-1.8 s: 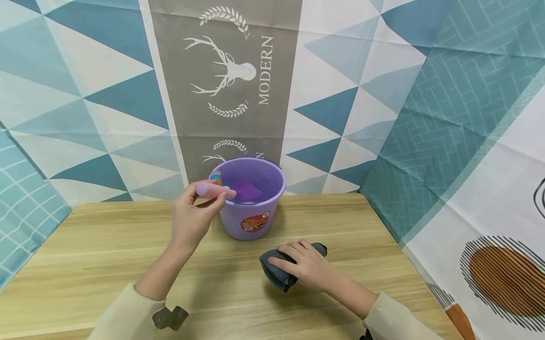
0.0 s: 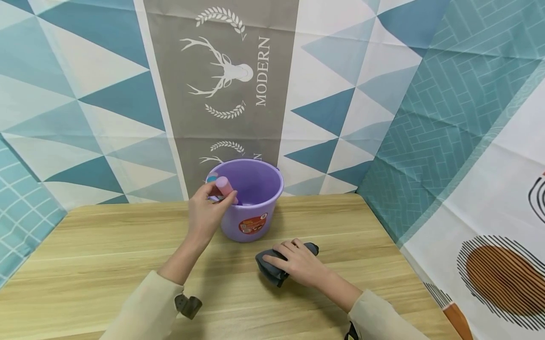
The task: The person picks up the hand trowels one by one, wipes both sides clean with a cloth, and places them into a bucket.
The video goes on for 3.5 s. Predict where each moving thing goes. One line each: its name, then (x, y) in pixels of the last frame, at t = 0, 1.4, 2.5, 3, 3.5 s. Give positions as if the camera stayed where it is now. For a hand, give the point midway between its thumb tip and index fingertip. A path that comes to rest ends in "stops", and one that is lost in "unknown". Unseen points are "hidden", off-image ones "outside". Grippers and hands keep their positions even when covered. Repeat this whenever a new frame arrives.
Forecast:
dark gray cloth: (280, 263) (281, 275) (282, 267) (282, 267) hidden
right hand: (265, 262) (273, 282) (273, 271) (273, 272) unknown

